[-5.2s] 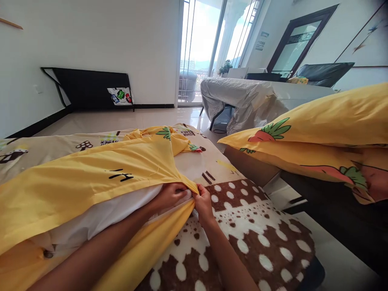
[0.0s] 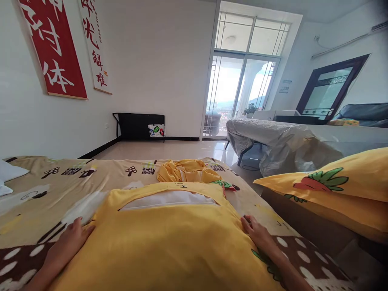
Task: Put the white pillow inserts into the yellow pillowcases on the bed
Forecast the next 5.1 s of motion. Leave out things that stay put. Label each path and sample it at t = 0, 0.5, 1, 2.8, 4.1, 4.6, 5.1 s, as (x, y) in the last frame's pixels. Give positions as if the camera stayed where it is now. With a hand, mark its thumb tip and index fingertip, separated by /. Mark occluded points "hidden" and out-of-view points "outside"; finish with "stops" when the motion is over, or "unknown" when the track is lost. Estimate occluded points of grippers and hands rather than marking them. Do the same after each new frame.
yellow pillowcase with rabbit print: (167, 238) (166, 254) (170, 253) (164, 240) (149, 243) (149, 250) (148, 250)
white pillow insert: (169, 199) (169, 199) (169, 202) (160, 209) (169, 205) stops
right hand: (243, 219)/(243, 222) (261, 269)/(264, 279) (236, 223)/(235, 212) (178, 223)/(174, 222) (110, 212)/(113, 212) (116, 213)/(118, 215) (114, 211)/(113, 211)

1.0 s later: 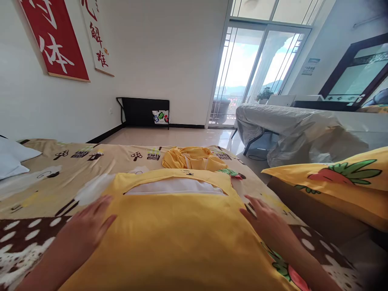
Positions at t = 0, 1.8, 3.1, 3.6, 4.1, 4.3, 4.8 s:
yellow pillowcase with rabbit print: (176, 234) (170, 222) (155, 224) (155, 230) (155, 230) stops
white pillow insert: (175, 188) (166, 194) (175, 191) stops
left hand: (130, 206)/(131, 190) (120, 187)/(120, 194) (116, 189)/(110, 196) (118, 191)/(116, 198) (119, 191)/(121, 194) (120, 189)/(124, 193) (123, 187)/(126, 192)
right hand: (242, 210)/(242, 200) (184, 208)/(180, 207) (117, 195)/(121, 195) (124, 196)/(125, 197) (121, 194)/(121, 194) stops

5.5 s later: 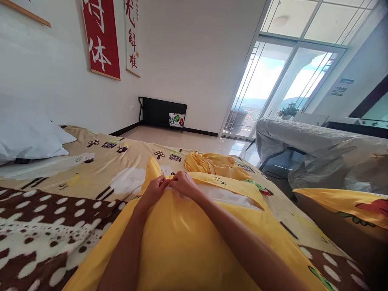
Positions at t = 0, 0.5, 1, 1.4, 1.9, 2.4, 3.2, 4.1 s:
yellow pillowcase with rabbit print: (188, 236) (195, 234) (203, 233) (203, 232) (209, 236) (214, 240) (241, 243) (235, 233)
white pillow insert: (224, 196) (234, 197) (236, 197) (251, 202) (259, 205) hidden hidden hidden
left hand: (170, 180)/(163, 187) (171, 181)/(172, 183) (188, 184)/(188, 187) (192, 181)/(184, 189) (214, 184)/(210, 192) (226, 194)/(227, 191) (253, 207)/(243, 217) (281, 230)/(280, 235)
right hand: (172, 183)/(172, 189) (188, 190)/(186, 194) (188, 191)/(184, 191) (210, 189)/(208, 195) (219, 194)/(217, 199) (240, 201)/(237, 208) (280, 238)/(277, 241) (302, 258)/(297, 255)

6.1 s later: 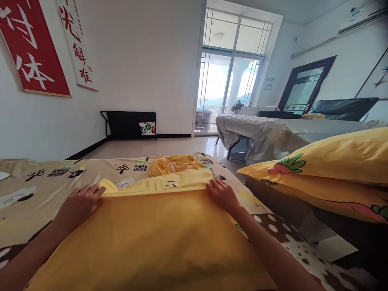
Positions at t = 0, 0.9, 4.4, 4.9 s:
yellow pillowcase with rabbit print: (155, 234) (158, 231) (162, 220) (158, 222)
left hand: (102, 200)/(107, 200) (104, 215)/(105, 206) (116, 201)/(117, 191) unknown
right hand: (210, 189)/(207, 191) (215, 204)/(214, 196) (197, 189)/(199, 183) (230, 224)/(231, 229)

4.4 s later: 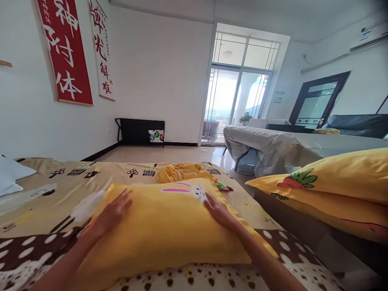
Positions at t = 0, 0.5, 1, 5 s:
yellow pillowcase with rabbit print: (170, 225) (164, 228) (165, 236) hidden
right hand: (205, 197)/(206, 192) (237, 236)/(239, 242) (209, 203)/(206, 201) (200, 191)/(199, 186)

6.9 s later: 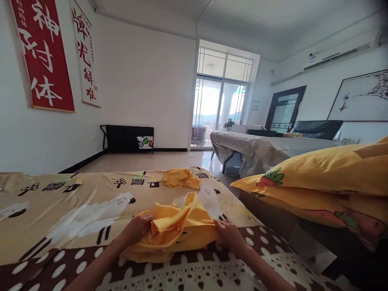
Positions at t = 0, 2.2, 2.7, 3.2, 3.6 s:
yellow pillowcase with carrot print: (175, 229) (161, 182) (160, 245) (154, 276) (156, 275)
right hand: (219, 231)/(211, 226) (243, 174)/(242, 174) (272, 269)/(261, 263) (199, 250)/(193, 234) (219, 249)/(218, 233)

